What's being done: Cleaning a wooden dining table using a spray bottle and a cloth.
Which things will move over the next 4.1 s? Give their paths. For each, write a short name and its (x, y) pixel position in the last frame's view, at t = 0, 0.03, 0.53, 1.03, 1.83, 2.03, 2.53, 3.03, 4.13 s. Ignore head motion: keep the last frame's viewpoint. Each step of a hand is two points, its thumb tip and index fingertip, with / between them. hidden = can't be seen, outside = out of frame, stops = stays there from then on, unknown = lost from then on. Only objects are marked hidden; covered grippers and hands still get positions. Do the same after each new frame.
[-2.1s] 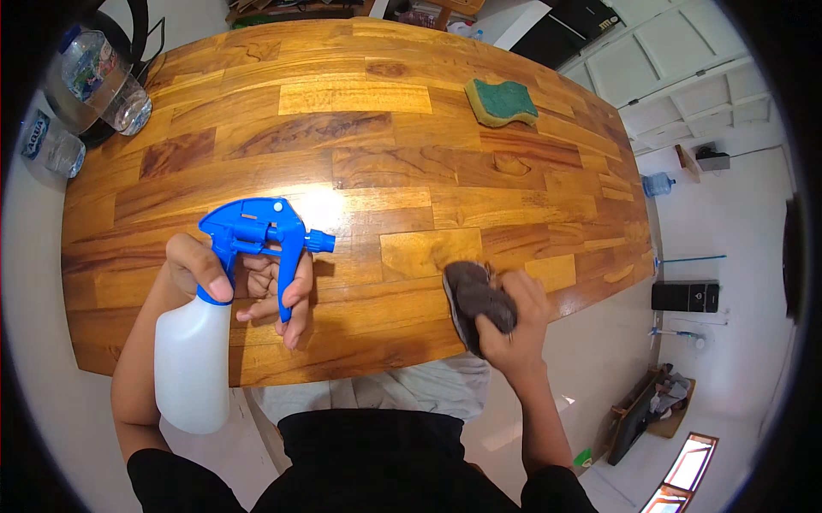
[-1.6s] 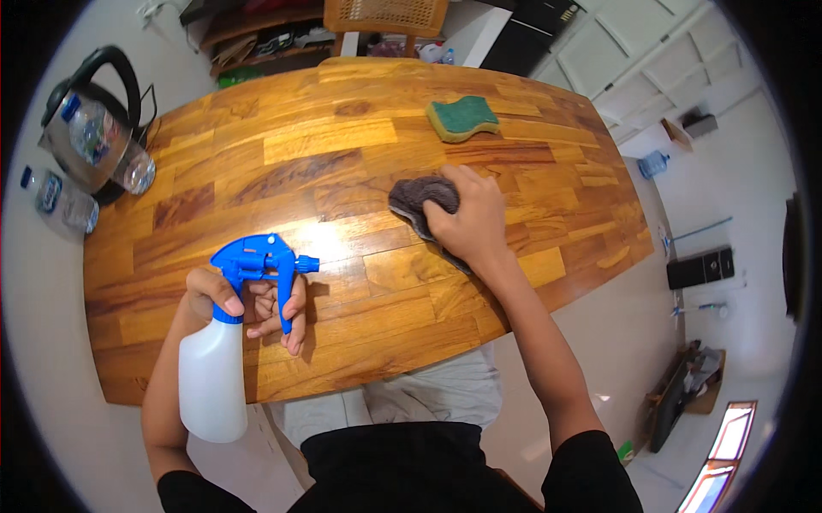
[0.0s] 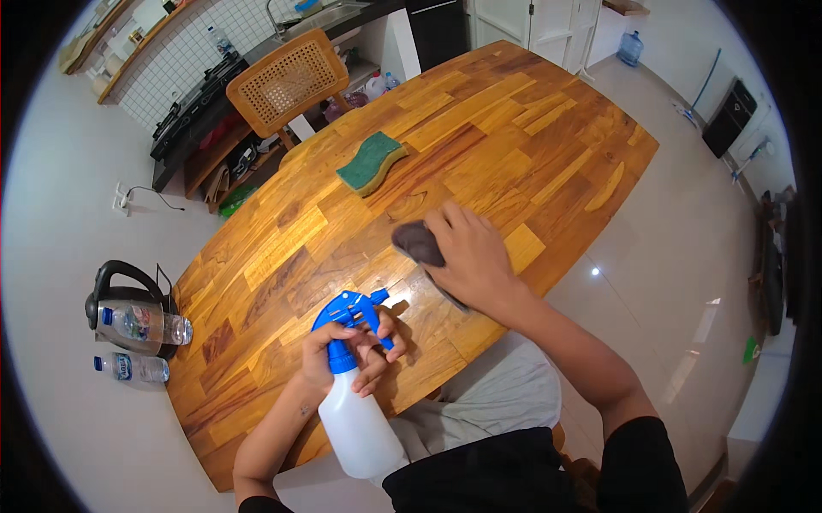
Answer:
dark gray-brown cloth: (421, 249) (418, 239) (429, 308) (384, 242) (376, 270) (356, 246) (421, 309) (382, 275) (441, 339)
left hand: (344, 329)/(379, 336) (348, 328)/(383, 334) (334, 325)/(375, 337) (333, 321)/(373, 331) (337, 320)/(376, 327) (336, 322)/(376, 328) (327, 330)/(373, 325) (319, 335)/(364, 322) (318, 332)/(363, 316)
right hand: (436, 270)/(438, 235) (431, 261)/(433, 227) (449, 330)/(447, 298) (403, 262)/(395, 228) (400, 288)/(388, 256) (376, 256)/(363, 229) (431, 328)/(421, 297) (400, 289)/(383, 260) (449, 353)/(444, 321)

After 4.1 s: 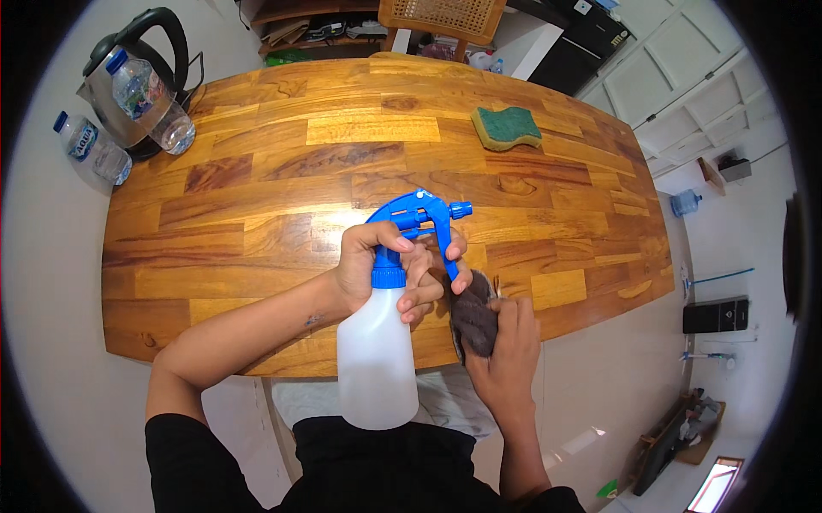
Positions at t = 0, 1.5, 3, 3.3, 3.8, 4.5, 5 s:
white spray bottle with blue trigger: (383, 319) (347, 343) (337, 345) (331, 359) stops
dark gray-brown cloth: (473, 315) (464, 247) (454, 257) (520, 294) (455, 304) (459, 315) (454, 253)
left hand: (396, 240)/(448, 254) (395, 259)/(420, 282) (391, 270)/(414, 297) (408, 310)/(417, 336) (400, 302)/(416, 326) (398, 300)/(418, 323) (401, 297)/(420, 317)
right hand: (469, 332)/(489, 303) (472, 261)/(491, 233) (455, 276)/(473, 246) (513, 306)/(535, 285) (457, 331)/(469, 293) (464, 327)/(474, 302) (453, 268)/(470, 242)

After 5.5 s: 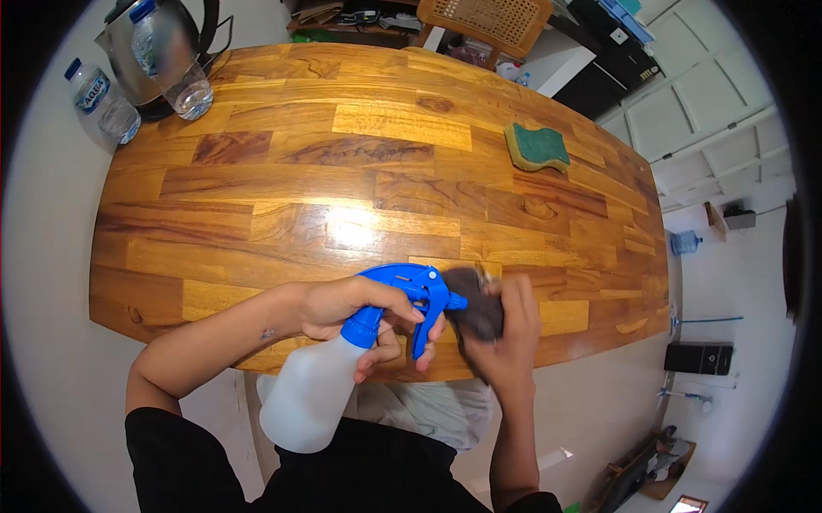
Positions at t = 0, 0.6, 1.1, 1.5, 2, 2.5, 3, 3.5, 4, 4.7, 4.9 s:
white spray bottle with blue trigger: (338, 363) (337, 363) (338, 362) (336, 363) (348, 368) (387, 374) (386, 367) (402, 339) stops
dark gray-brown cloth: (477, 307) (465, 346) (470, 292) (493, 314) (484, 303) (553, 248) (544, 260) (539, 269) (492, 265) (563, 291) (576, 281)
left hand: (417, 314)/(433, 336) (416, 312)/(432, 333) (413, 309)/(429, 331) (414, 314)/(430, 335) (408, 313)/(423, 322) (430, 325)/(444, 316) (431, 315)/(442, 311) (440, 264)/(455, 274) (432, 273)/(448, 276) (437, 273)/(456, 281) (443, 274)/(460, 282)
right hand: (464, 316)/(485, 292) (463, 357)/(482, 333) (466, 310)/(487, 284) (488, 323)/(510, 298) (488, 328)/(509, 293) (535, 271)/(567, 253) (527, 273)/(556, 250) (529, 289)/(561, 268) (491, 294)/(520, 263) (545, 306)/(576, 285) (557, 296)/(588, 283)

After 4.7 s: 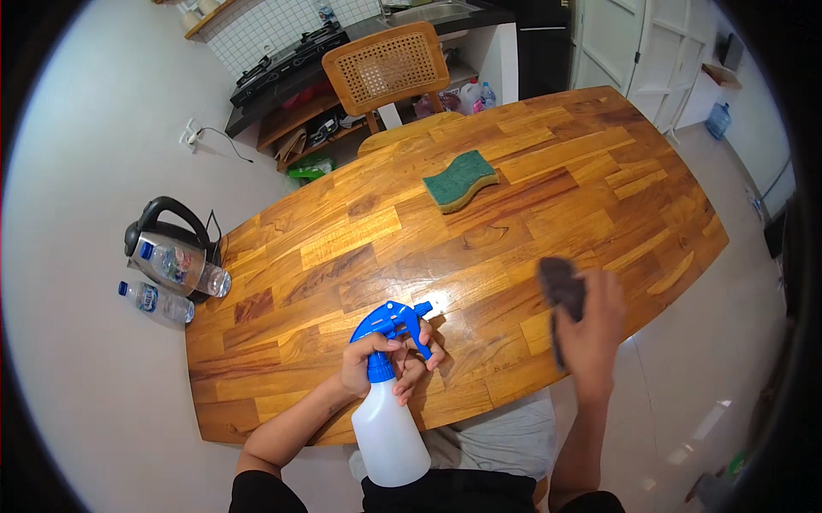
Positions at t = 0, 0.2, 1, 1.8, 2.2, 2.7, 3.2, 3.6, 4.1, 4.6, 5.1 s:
white spray bottle with blue trigger: (384, 404) (390, 402) (389, 409) (387, 411) (388, 413) (375, 419) (377, 428) (376, 415) (386, 414) (381, 411) (392, 410)
dark gray-brown cloth: (561, 294) (575, 275) (584, 274) (484, 305) (526, 276) (479, 332) (596, 231) (478, 308) (526, 264) (467, 347) (588, 266)
left hand: (392, 345)/(423, 342) (398, 344)/(429, 342) (411, 355)/(436, 352) (389, 358)/(423, 349) (394, 363)/(426, 353) (375, 404)/(413, 384) (395, 415)/(432, 401) (385, 394)/(437, 374) (394, 387)/(442, 362) (379, 384)/(420, 364) (377, 375)/(418, 363)
right hand: (552, 316)/(570, 282) (564, 300)/(587, 270) (579, 298)/(603, 271) (494, 323)/(503, 286) (525, 301)/(540, 272) (490, 340)/(497, 315) (588, 222)/(609, 219) (473, 313)/(492, 296) (515, 263)/(540, 252) (479, 364)/(477, 332) (577, 281)/(595, 254)

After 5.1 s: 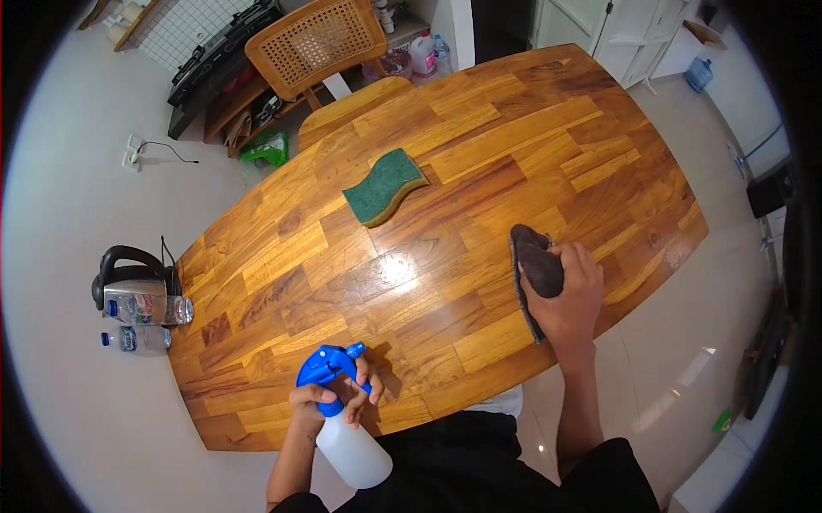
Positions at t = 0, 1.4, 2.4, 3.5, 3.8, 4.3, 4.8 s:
white spray bottle with blue trigger: (342, 428) (342, 403) (343, 401) (335, 397) stops
dark gray-brown cloth: (536, 268) (514, 297) (542, 293) (437, 340) (442, 345) (495, 294) (448, 317)
left hand: (322, 401)/(361, 379) (336, 349)/(374, 348) (340, 348)/(379, 348) (323, 346)/(366, 341) (316, 351)/(361, 340) (324, 352)/(367, 342) (308, 353)/(346, 339)
right hand: (523, 283)/(544, 257) (496, 305)/(522, 292) (526, 295)/(551, 287) (433, 350)/(445, 328) (442, 354)/(449, 330) (484, 303)/(504, 283) (447, 334)/(458, 306)

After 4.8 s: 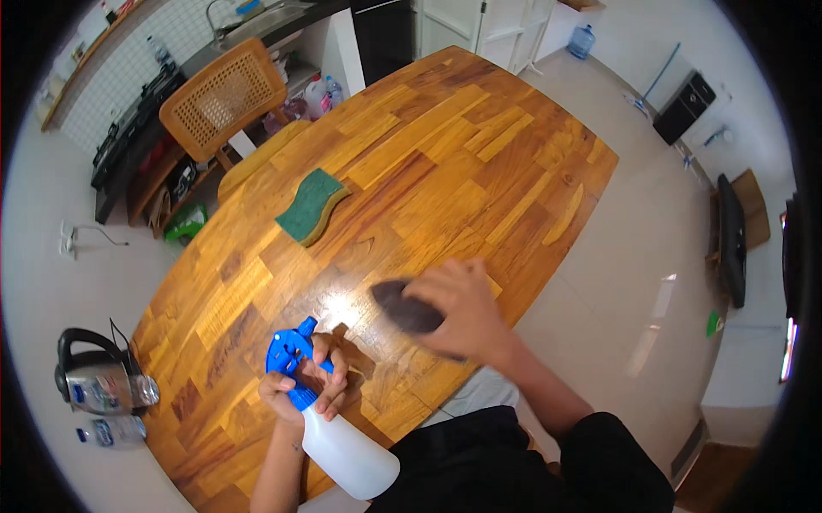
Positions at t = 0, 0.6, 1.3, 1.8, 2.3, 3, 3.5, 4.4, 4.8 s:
white spray bottle with blue trigger: (322, 426) (322, 406) (325, 367) stops
dark gray-brown cloth: (407, 308) (411, 332) (429, 268) (488, 202) (400, 321) (450, 258) (496, 193) (500, 182) (405, 274)
left hand: (283, 381)/(316, 358) (288, 330)/(324, 332) (299, 288)/(335, 293) (294, 296)/(336, 295) (298, 305)/(339, 298) (315, 308)/(353, 295) (310, 313)/(348, 297) stops
right hand: (412, 326)/(414, 293) (421, 342)/(422, 309) (429, 282)/(441, 257) (478, 206)/(500, 194) (401, 338)/(407, 308) (441, 267)/(462, 247) (482, 196)/(504, 186) (484, 189)/(505, 175) (414, 286)/(420, 256)

